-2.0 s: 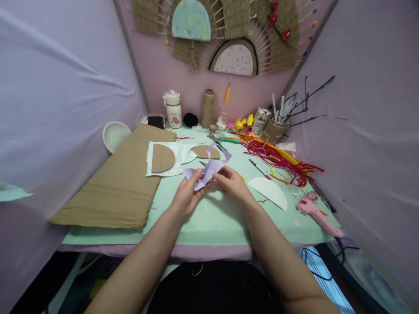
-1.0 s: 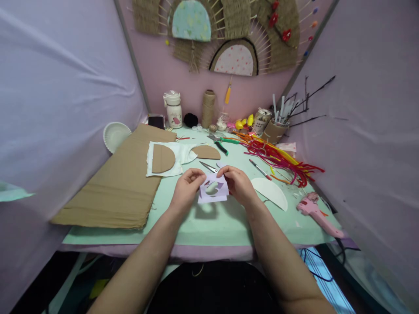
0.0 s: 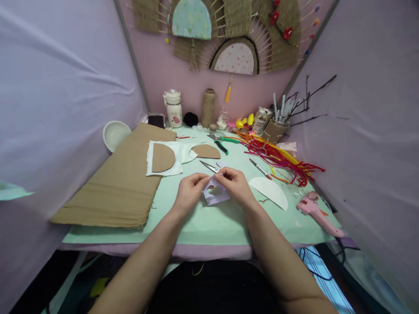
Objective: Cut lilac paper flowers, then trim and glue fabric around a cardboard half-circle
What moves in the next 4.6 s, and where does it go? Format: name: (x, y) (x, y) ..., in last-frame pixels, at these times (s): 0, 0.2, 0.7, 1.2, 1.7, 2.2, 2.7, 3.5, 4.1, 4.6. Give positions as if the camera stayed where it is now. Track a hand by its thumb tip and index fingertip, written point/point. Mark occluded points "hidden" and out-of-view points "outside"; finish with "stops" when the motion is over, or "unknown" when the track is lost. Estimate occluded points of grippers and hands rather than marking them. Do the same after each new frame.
lilac paper sheet with cut-out hole: (215, 190) (216, 190) (217, 188) (216, 187) (216, 187) (215, 193) (219, 190) (193, 153) (187, 152) (191, 158)
red and yellow scissors: (216, 169) (216, 169) (216, 169) (216, 169) (216, 169) (216, 169) (216, 169) (222, 174) (229, 176) (222, 188)
left hand: (211, 178)/(212, 180) (211, 178)/(214, 178) (211, 178)/(212, 177) (211, 182)/(212, 187) (211, 183)/(214, 189) (212, 181)/(213, 184) (208, 182)/(213, 182) (190, 162)/(184, 164) (189, 162)/(184, 164) (203, 165)/(199, 165)
right hand: (214, 175)/(215, 179) (217, 172)/(215, 179) (217, 173)/(217, 177) (215, 176)/(214, 176) (216, 175)/(216, 180) (213, 179)/(214, 183) (222, 171)/(221, 180) (230, 180)/(232, 181) (226, 188)/(228, 185) (213, 198)/(214, 193)

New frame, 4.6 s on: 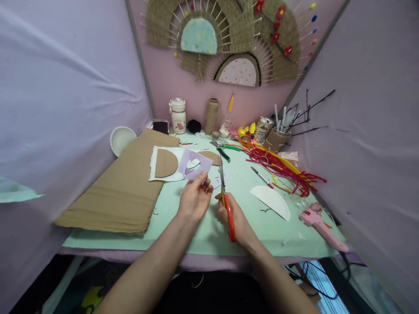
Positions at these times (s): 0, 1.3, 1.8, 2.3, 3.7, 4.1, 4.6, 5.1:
lilac paper sheet with cut-out hole: (195, 165) (203, 171) (204, 173) (204, 173) (212, 176) (217, 179) (218, 183) (225, 188)
red and yellow scissors: (225, 196) (221, 201) (220, 201) (222, 204) (236, 220) (241, 227) (245, 235) (247, 241)
left hand: (207, 172)/(203, 172) (211, 178)/(208, 177) (211, 179)/(208, 178) (212, 179)/(209, 178) (220, 186)/(215, 182) (222, 191)/(218, 186) (222, 195)/(219, 191) (221, 196)/(220, 193)
right hand: (216, 206)/(216, 201) (211, 211)/(219, 215) (213, 210)/(218, 216) (214, 212)/(219, 217) (229, 234)/(232, 231) (239, 244)/(237, 239) (247, 258)/(241, 251) (250, 264)/(247, 259)

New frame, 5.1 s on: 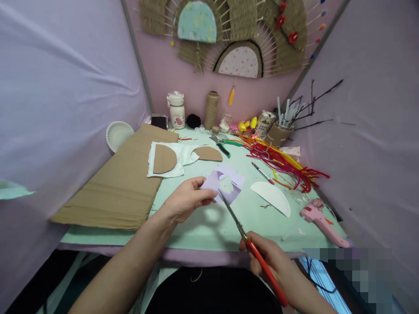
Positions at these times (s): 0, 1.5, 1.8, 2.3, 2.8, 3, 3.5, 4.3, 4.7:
lilac paper sheet with cut-out hole: (224, 184) (232, 187) (235, 192) (238, 201) (236, 203) (236, 204) (235, 203) (234, 200) (234, 199)
red and yellow scissors: (246, 238) (247, 238) (250, 243) (252, 245) (254, 247) (253, 247) (253, 247) (252, 244) (248, 242)
left hand: (220, 192)/(219, 189) (225, 197)/(223, 202) (224, 200)/(222, 207) (222, 200)/(220, 208) stops
right hand: (249, 261)/(246, 256) (249, 264)/(244, 255) (255, 267)/(246, 260) (257, 266)/(255, 267) (263, 270)/(261, 273) (265, 271)/(262, 273) (262, 269)/(259, 272) (258, 264)/(253, 267) (257, 267)/(246, 259)

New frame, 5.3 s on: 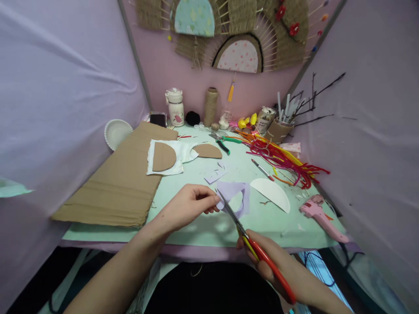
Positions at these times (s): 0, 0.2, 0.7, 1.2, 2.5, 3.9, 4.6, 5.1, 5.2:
lilac paper sheet with cut-out hole: (233, 197) (233, 197) (234, 199) (234, 199) (229, 185) (229, 183) (227, 193) (226, 200) (227, 198)
left hand: (220, 198)/(221, 207) (220, 198)/(220, 207) (221, 201)/(221, 210) (219, 198)/(220, 207) (220, 195)/(217, 199) (222, 195)/(223, 202) (216, 195)/(218, 204) (214, 196)/(212, 206) (214, 193)/(214, 201)
right hand: (251, 266)/(242, 255) (250, 264)/(241, 254) (252, 265)/(241, 253) (253, 264)/(241, 253) (246, 254)/(236, 251) (247, 256)/(235, 250) (251, 267)/(240, 258) (251, 269)/(248, 264) (249, 266)/(244, 261)

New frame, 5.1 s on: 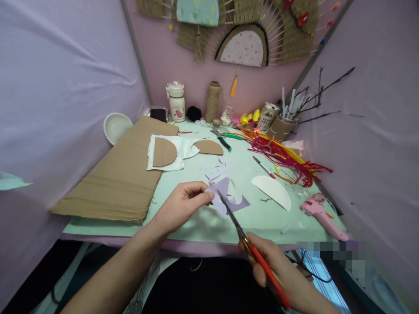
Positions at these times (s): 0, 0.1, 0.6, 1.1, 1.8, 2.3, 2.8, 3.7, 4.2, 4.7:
lilac paper sheet with cut-out hole: (227, 196) (228, 194) (228, 203) (226, 206) (224, 202) (201, 173) (223, 173) hidden hidden hidden
red and yellow scissors: (244, 238) (244, 238) (243, 238) (245, 240) (247, 239) (254, 212) (238, 151) (237, 151) (240, 154) (240, 154)
small lilac paper offcut: (216, 171) (216, 171) (216, 171) (216, 171) (216, 171) (216, 171) (229, 166) hidden hidden hidden
left hand: (216, 192)/(213, 203) (216, 189)/(215, 197) (220, 195)/(218, 206) (217, 199)/(216, 209) (219, 195)/(211, 207) (196, 166)/(197, 170) (229, 180)/(225, 164) (210, 166)/(213, 170) (211, 166)/(215, 166) (207, 149)/(207, 150)
right hand: (251, 265)/(248, 261) (249, 262)/(244, 257) (248, 264)/(245, 257) (252, 264)/(252, 261) (253, 263)/(251, 260) (252, 225)/(256, 227) (241, 156)/(244, 153) (237, 155)/(241, 150) (215, 161)/(217, 155) (205, 159)/(201, 160)

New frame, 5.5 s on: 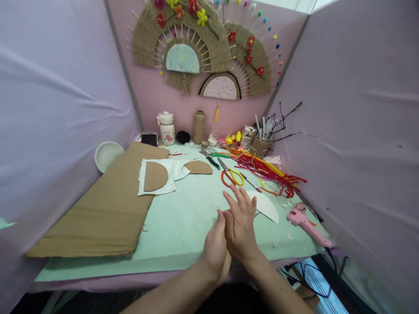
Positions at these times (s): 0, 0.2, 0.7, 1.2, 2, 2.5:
lilac paper sheet with cut-out hole: hidden hidden (184, 211) (182, 217) (210, 221) (229, 228)
left hand: (224, 208)/(238, 207) (217, 209)/(228, 212) (185, 197)/(186, 209) (182, 197)/(184, 203) (208, 204)/(214, 208) (226, 209)/(239, 213)
right hand: (226, 209)/(222, 193) (221, 206)/(219, 192) (205, 192)/(203, 193) (200, 190)/(197, 193) (215, 221)/(212, 222) (231, 226)/(224, 228)

